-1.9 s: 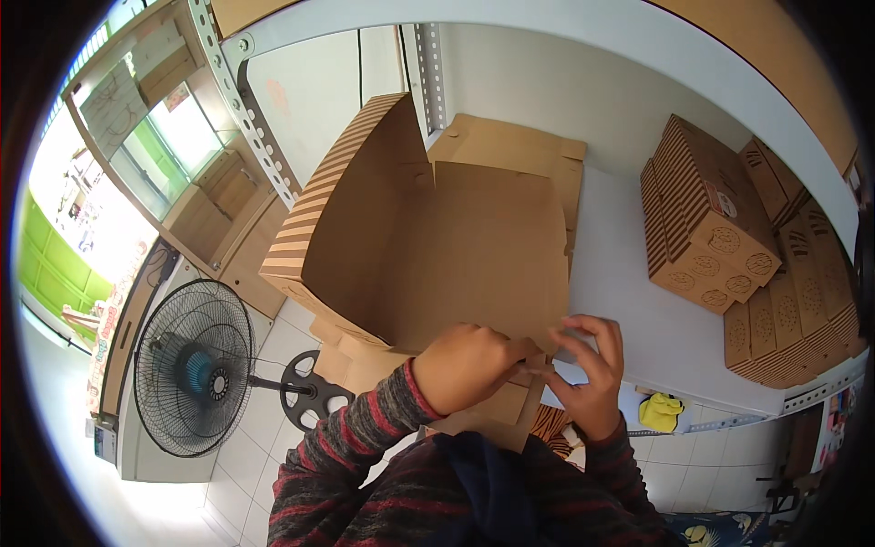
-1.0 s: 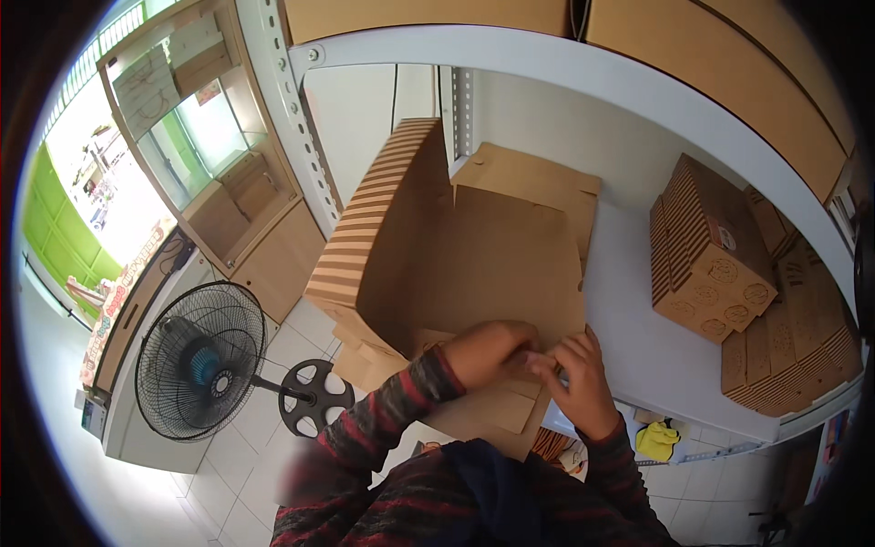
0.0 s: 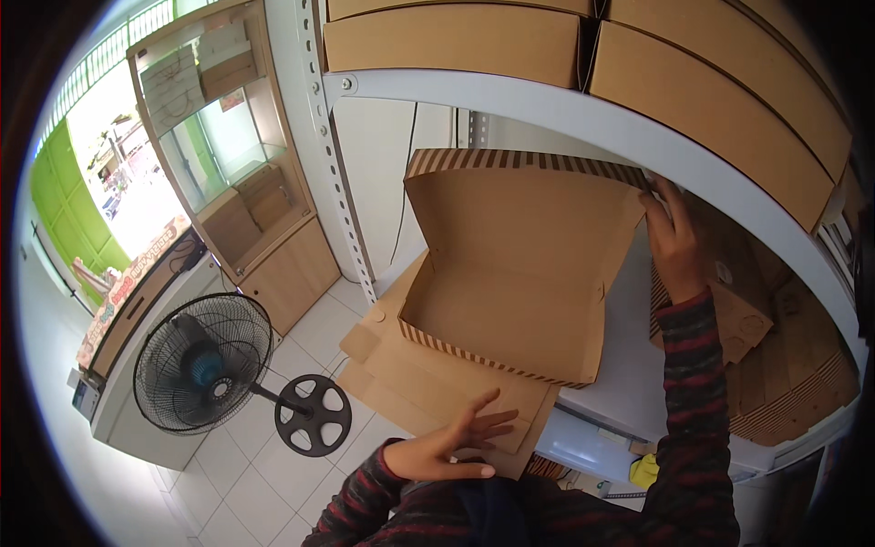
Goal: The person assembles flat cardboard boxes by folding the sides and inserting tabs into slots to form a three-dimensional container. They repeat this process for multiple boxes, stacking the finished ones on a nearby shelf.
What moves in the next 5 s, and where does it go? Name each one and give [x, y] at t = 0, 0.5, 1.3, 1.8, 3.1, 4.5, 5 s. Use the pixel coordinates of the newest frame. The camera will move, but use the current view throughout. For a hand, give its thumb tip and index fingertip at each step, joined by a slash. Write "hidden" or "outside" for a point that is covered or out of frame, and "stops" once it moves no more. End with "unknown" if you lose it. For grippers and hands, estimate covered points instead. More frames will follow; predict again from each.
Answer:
donut-print cardboard box: [513, 271] [507, 263] [502, 268] [501, 270] [505, 306] [507, 301] [510, 295]
left hand: [490, 465]/[492, 381] [421, 241]/[401, 216] [406, 263]/[407, 261] [407, 250]/[413, 248] [403, 316]/[397, 262] [420, 353]/[410, 340] [406, 305]/[410, 319]
right hand: [654, 210]/[647, 195] [615, 242]/[628, 204] [590, 259]/[594, 259] [595, 259]/[593, 262] [590, 283]/[591, 258] [582, 375]/[603, 329] [622, 338]/[626, 320]

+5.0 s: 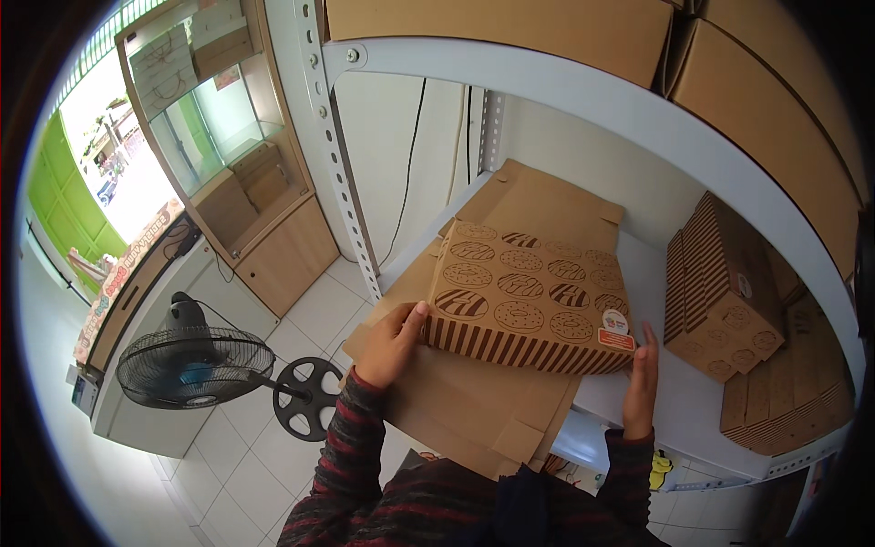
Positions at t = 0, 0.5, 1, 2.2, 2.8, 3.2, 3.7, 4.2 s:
donut-print cardboard box: [529, 295] [541, 277] [540, 275] [411, 336] [321, 491] [346, 393] [381, 340] [406, 330]
left hand: [417, 304]/[420, 316] [442, 333]/[442, 312] [433, 330]/[434, 309] [365, 474]/[374, 416] [311, 542]/[308, 533] [343, 421]/[331, 426] [352, 348]/[347, 358] [367, 335]/[366, 345]
right hand: [642, 347]/[643, 324] [638, 354]/[644, 320] [631, 360]/[636, 326] [582, 370]/[562, 330] [564, 357]/[580, 300] [646, 330]/[657, 317] [670, 346]/[677, 343] [689, 364]/[696, 357]

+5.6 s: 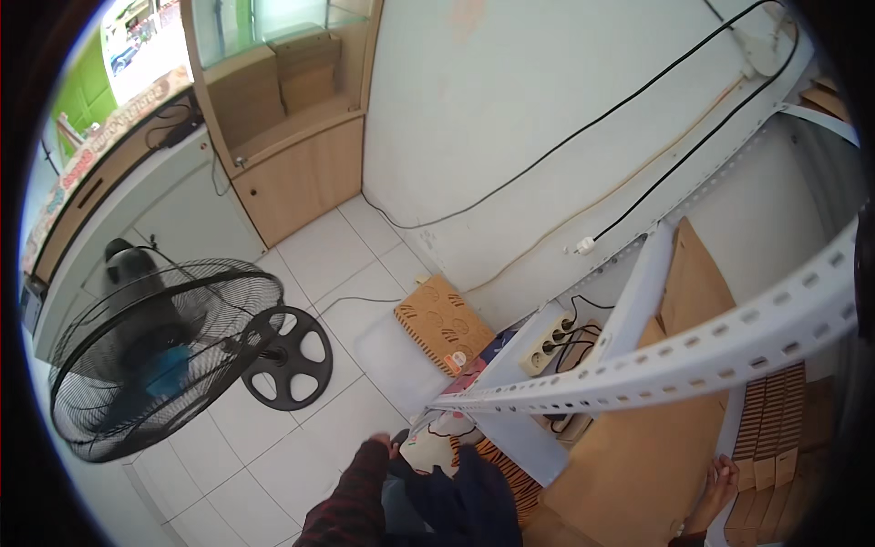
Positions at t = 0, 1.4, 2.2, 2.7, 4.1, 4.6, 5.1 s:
donut-print cardboard box: [786, 424] [785, 453] outside [361, 392] [392, 373] stops
left hand: [395, 441]/[390, 440] outside/[696, 519] outside [360, 416]/[328, 409] [391, 434]/[379, 423] [368, 456]/[365, 446] outside
right hand: [732, 461]/[727, 452] [743, 507]/[763, 495] [696, 521]/[740, 505] [726, 454]/[738, 436] [734, 469]/[733, 454] [712, 464]/[741, 449] [742, 448]/[774, 424]

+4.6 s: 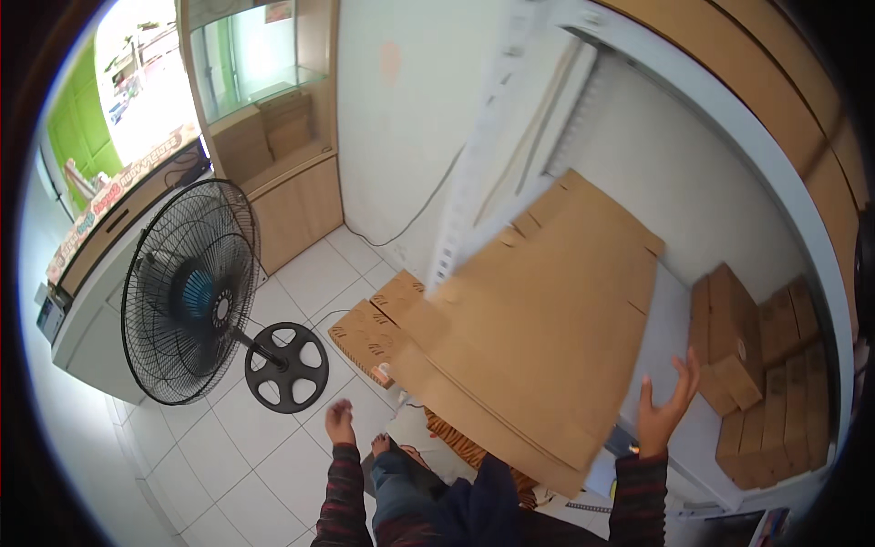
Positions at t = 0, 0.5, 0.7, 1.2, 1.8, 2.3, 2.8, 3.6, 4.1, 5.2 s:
donut-print cardboard box: [734, 335] [731, 339] [732, 353] [660, 408] [256, 395] [351, 290] [412, 309] [416, 301] stops
donut-print cardboard box: [707, 358] [707, 358] [707, 358] [707, 358] [707, 358] [707, 358] [707, 358] [707, 358] [707, 358] [707, 389]
left hand: [347, 411]/[345, 403] [514, 438]/[518, 417] [605, 443]/[610, 408] [554, 477]/[536, 414] [309, 440]/[270, 435] [358, 317]/[337, 314] [402, 328]/[394, 335] [403, 332]/[400, 334] [357, 427]/[354, 422] [647, 459]/[657, 417]
right hand: [652, 379]/[680, 357] [706, 375]/[734, 341] [704, 388]/[730, 362] [623, 500]/[636, 503] [653, 380]/[691, 349] [682, 389]/[697, 378] [695, 400]/[699, 395] [686, 398]/[691, 392] [660, 392]/[670, 384] [651, 461]/[692, 430]

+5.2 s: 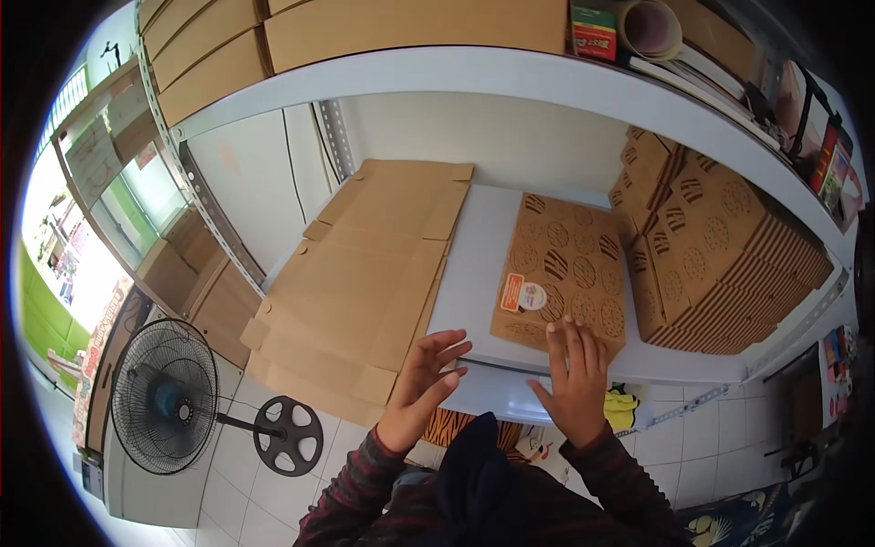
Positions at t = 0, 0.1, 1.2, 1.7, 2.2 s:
donut-print cardboard box: [563, 276] [564, 283] [166, 431] [293, 387] [336, 382]
left hand: [454, 380]/[453, 332] [468, 380]/[466, 331] [232, 469]/[206, 466] [303, 418]/[281, 413] [330, 401]/[326, 406]
right hand: [535, 379]/[552, 328] [550, 372]/[559, 336] [397, 351]/[391, 317] [570, 281]/[575, 270] [626, 282]/[618, 280]

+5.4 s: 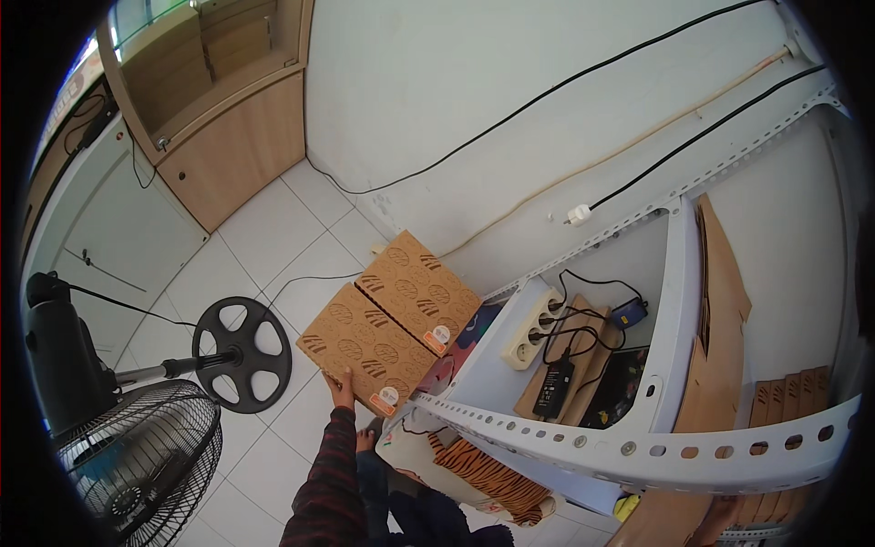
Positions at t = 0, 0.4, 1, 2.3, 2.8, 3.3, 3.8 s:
donut-print cardboard box: [366, 349] [368, 370] stops
flat cardboard box blank: [711, 369] [711, 369] [711, 369] [668, 428] [714, 411] [656, 430] [611, 397]
flat cardboard box blank: [551, 539] [551, 539] [551, 539] [509, 536] [568, 480] hidden hidden
left hand: [347, 368]/[323, 368] [335, 383]/[312, 387] [338, 472]/[331, 431] outside outside/[577, 533] outside/[564, 528] outside/[563, 520]

